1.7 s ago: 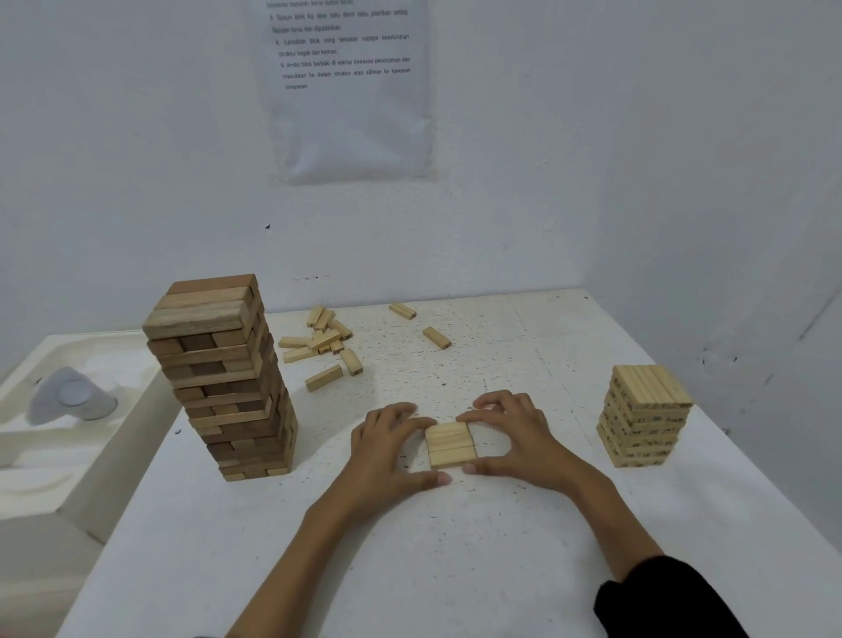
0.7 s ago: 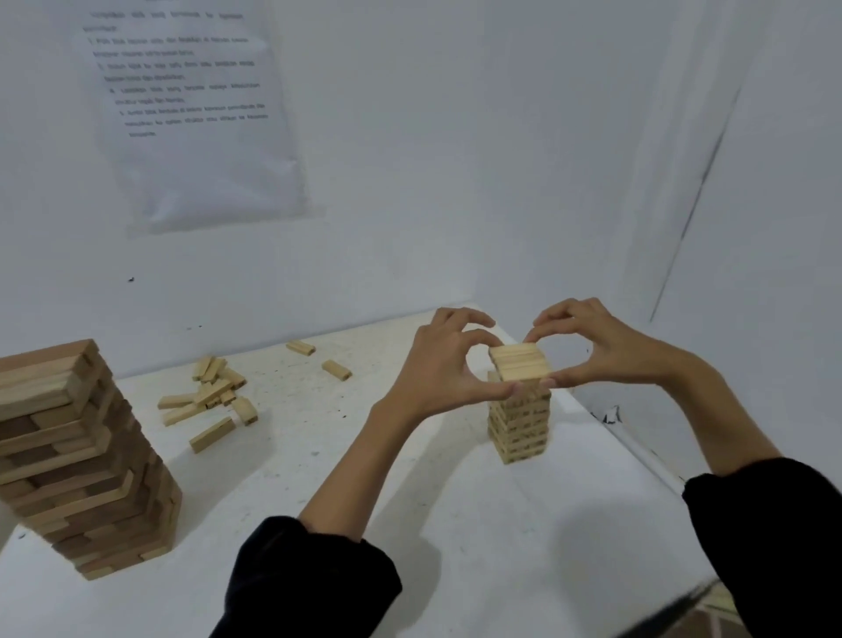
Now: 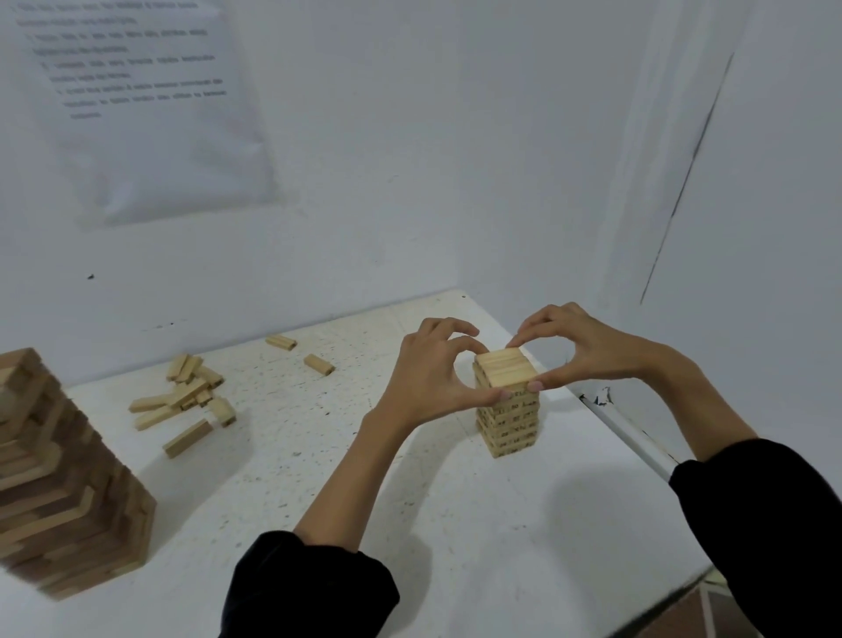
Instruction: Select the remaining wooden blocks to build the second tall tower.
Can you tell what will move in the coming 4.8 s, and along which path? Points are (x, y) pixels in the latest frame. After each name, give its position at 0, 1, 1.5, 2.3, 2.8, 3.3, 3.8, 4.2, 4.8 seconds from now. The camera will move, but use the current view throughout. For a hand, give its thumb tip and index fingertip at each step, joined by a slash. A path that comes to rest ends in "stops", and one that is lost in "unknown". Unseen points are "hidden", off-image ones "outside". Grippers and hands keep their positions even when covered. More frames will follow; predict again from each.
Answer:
light wooden block: (280, 342) (280, 342) (280, 342) (280, 342) (273, 339) (268, 358) (324, 429) (316, 445) (316, 445)
light wooden block: (318, 364) (318, 364) (318, 364) (318, 364) hidden hidden hidden hidden (377, 462)
light wooden block: (222, 412) (222, 412) (222, 412) hidden hidden hidden hidden (288, 464) (301, 461)
left hand: (511, 391)/(489, 353) (513, 407)/(490, 341) (492, 390)/(470, 334) (262, 408)/(231, 389) (262, 410)/(236, 403) (257, 425)/(241, 406) (274, 430)/(282, 413) (310, 468)/(295, 435) (323, 476)/(303, 428)
right hand: (526, 387)/(504, 347) (526, 389)/(504, 348) (520, 354)/(499, 312) (312, 388)/(329, 341) (293, 342)/(275, 330) (286, 369)/(278, 363) (345, 442)/(336, 436) (378, 422)/(376, 405) (358, 482)/(347, 448)

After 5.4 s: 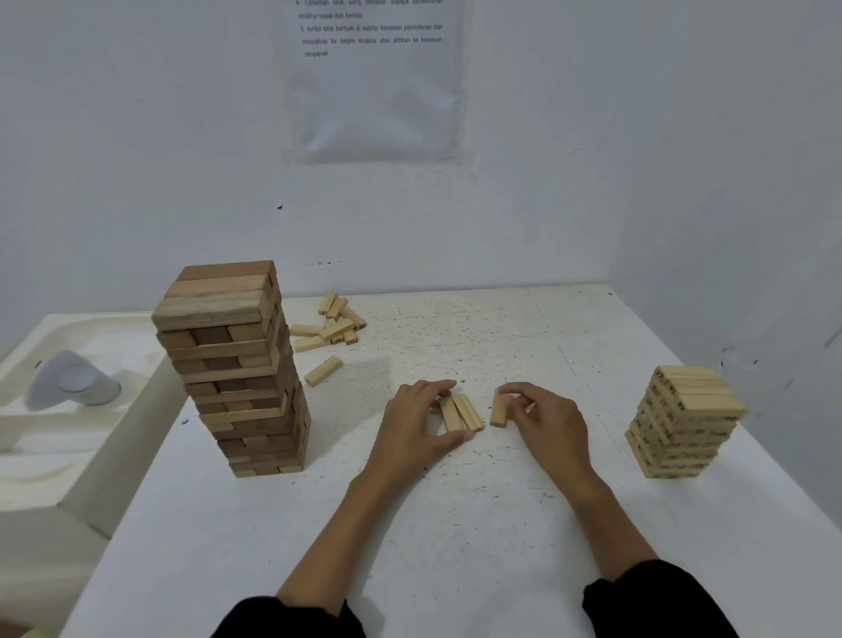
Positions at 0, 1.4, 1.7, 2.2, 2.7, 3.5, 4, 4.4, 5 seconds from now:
light wooden block: (468, 412) (467, 414) (467, 415) (466, 423) (605, 357) (709, 379) (703, 381) stops
light wooden block: (500, 408) (481, 413) (480, 414) (479, 422) (616, 354) (719, 378) (717, 381) (724, 384) (724, 384)
light wooden block: (451, 414) (452, 416) (453, 417) (450, 423) (582, 356) (689, 378) (685, 378) stops
left hand: (475, 432)/(458, 377) (470, 434)/(456, 387) (473, 435)/(460, 391) (476, 449)/(465, 401) (605, 385)/(590, 329) (729, 400)/(695, 355) (727, 403)/(688, 355) (699, 358)/(675, 331) (428, 345)/(420, 334)
right hand: (506, 394)/(501, 386) (481, 437)/(472, 380) (476, 438)/(465, 391) (469, 446)/(460, 399) (621, 390)/(591, 325) (735, 403)/(699, 352) (734, 406)/(698, 355) (739, 353)/(707, 330) (473, 361)/(466, 338)

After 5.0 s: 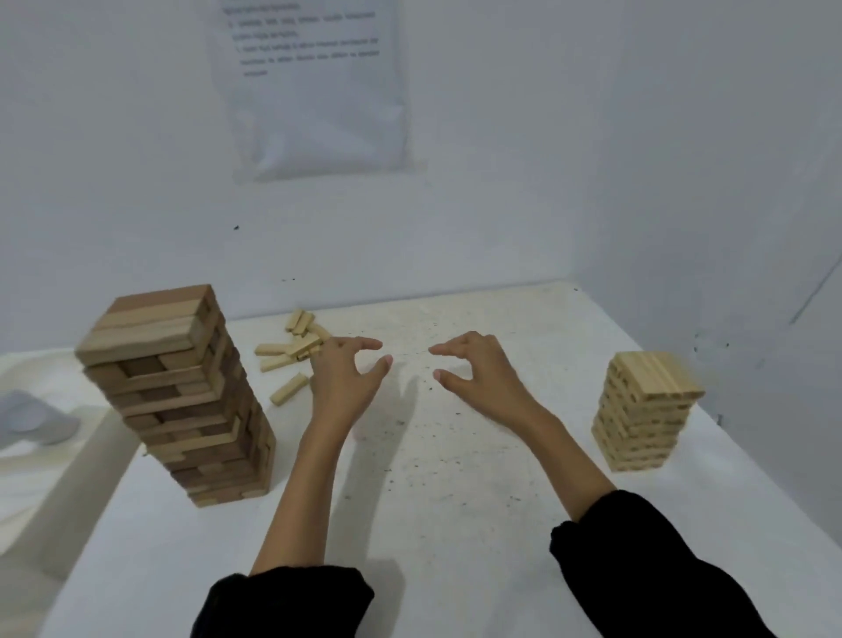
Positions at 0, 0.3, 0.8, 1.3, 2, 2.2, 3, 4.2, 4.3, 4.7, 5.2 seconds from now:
set of three light wooden blocks: hidden hidden hidden (274, 352) (286, 362) (311, 360) (387, 391) (407, 469) stops
left hand: (389, 356)/(382, 345) (333, 373)/(307, 356) (303, 396)/(284, 366) (310, 384)/(288, 367) (323, 378)/(309, 360) (345, 365)/(333, 341) (388, 389)/(388, 368) (399, 488)/(392, 419) (403, 489)/(397, 427) (408, 493)/(406, 436) (402, 491)/(396, 436)
right hand: (434, 368)/(427, 346) (386, 372)/(386, 343) (273, 342)/(263, 320) (294, 344)/(287, 341) (379, 347)/(370, 348) (408, 356)/(398, 355) (462, 403)/(456, 375) (428, 477)/(429, 436) (423, 501)/(425, 424) (419, 488)/(414, 429) (445, 459)/(438, 441)

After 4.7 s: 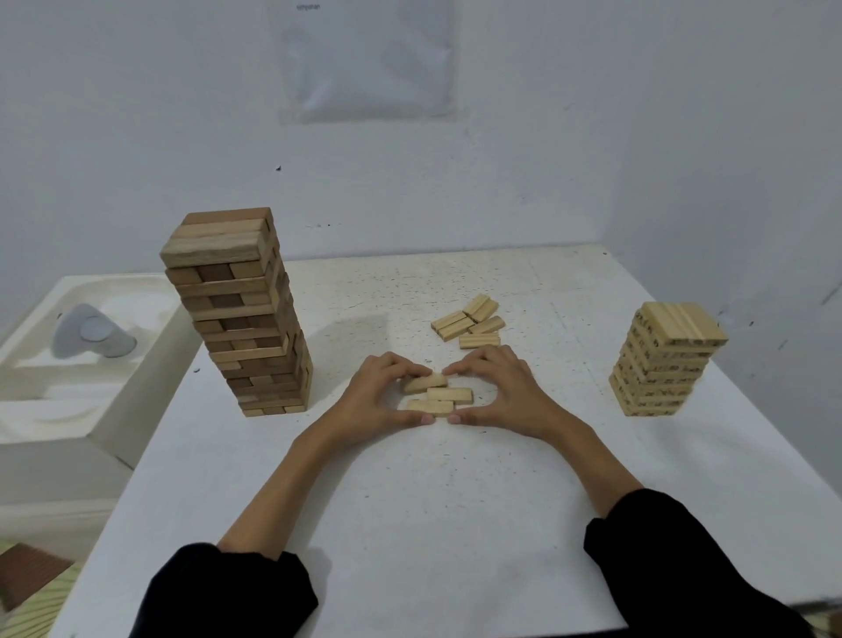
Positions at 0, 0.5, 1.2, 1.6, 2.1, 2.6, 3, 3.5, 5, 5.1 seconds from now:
set of three light wooden blocks: (437, 396) (437, 395) (432, 395) (432, 395) (432, 395) (449, 380) (603, 281) (705, 306) (683, 316) (683, 316)
left hand: (435, 418)/(434, 371) (428, 417)/(424, 370) (434, 416)/(432, 374) (422, 429)/(400, 364) (432, 426)/(411, 354) (446, 405)/(438, 363) (602, 308)/(579, 263) (719, 333)/(678, 293) (635, 262)/(636, 276) (643, 264)/(661, 278)
right hand: (444, 416)/(441, 366) (469, 393)/(464, 377) (443, 415)/(439, 365) (458, 429)/(452, 366) (443, 424)/(441, 356) (459, 403)/(449, 357) (607, 315)/(597, 257) (714, 337)/(700, 291) (777, 270)/(708, 277) (769, 270)/(695, 280)

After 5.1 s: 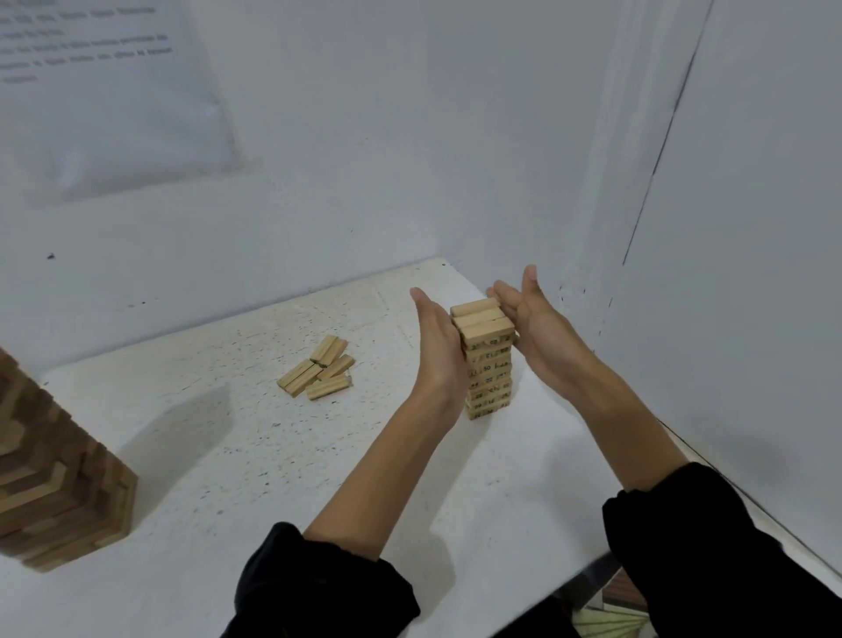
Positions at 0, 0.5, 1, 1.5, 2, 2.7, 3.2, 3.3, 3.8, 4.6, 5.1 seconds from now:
light wooden block: (329, 387) (329, 387) (328, 386) (328, 386) (334, 419) (338, 437) (312, 434) (309, 433) (308, 434) (316, 387) (461, 290)
pair of light wooden blocks: (299, 378) (299, 378) (299, 378) (303, 376) (299, 378) (279, 446) (289, 444) (286, 443) (285, 443) (289, 394) (433, 295)
left hand: (422, 287)/(456, 290) (427, 285)/(469, 291) (371, 259)/(389, 251) (278, 390)/(295, 371) (300, 378)/(309, 363) (297, 453)/(278, 437) (292, 479)/(284, 413) (293, 477)/(283, 409) (297, 465)/(288, 420) (297, 422)/(287, 374) (449, 315)/(433, 271)
right hand: (523, 268)/(491, 283) (515, 271)/(478, 290) (468, 221)/(459, 217) (326, 394)/(324, 359) (345, 420)/(322, 410) (345, 435)/(312, 422) (302, 460)/(301, 408) (300, 461)/(295, 409) (300, 462)/(288, 415) (307, 414)/(291, 370) (450, 317)/(435, 274)

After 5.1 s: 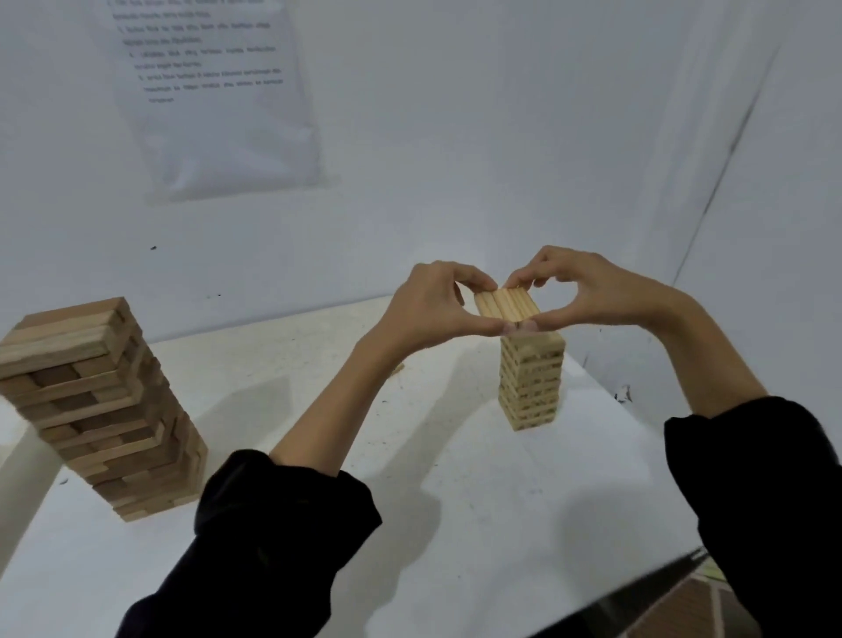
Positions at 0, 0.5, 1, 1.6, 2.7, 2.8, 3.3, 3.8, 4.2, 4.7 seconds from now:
light wooden block: (524, 304) (549, 323) stops
pair of light wooden blocks: (497, 306) (525, 326) stops
group of three light wooden blocks: (381, 358) (381, 358) (381, 358) (381, 358) (379, 361) (379, 365) (373, 428) (378, 428) (363, 451) (353, 454)
left hand: (512, 325)/(497, 285) (541, 338)/(525, 307) (541, 340)/(521, 307) (472, 301)/(466, 295) (323, 362)/(334, 345) (320, 363)/(332, 345) (322, 377)/(336, 360) (376, 443)/(376, 417) (335, 458)/(350, 436) (343, 474)/(334, 424)
right hand: (514, 327)/(499, 288) (547, 341)/(526, 310) (546, 344)/(524, 308) (516, 281)/(500, 275) (358, 371)/(373, 331) (366, 372)/(370, 344) (355, 437)/(363, 399) (406, 428)/(397, 414) (394, 466)/(385, 451) (362, 477)/(362, 425)

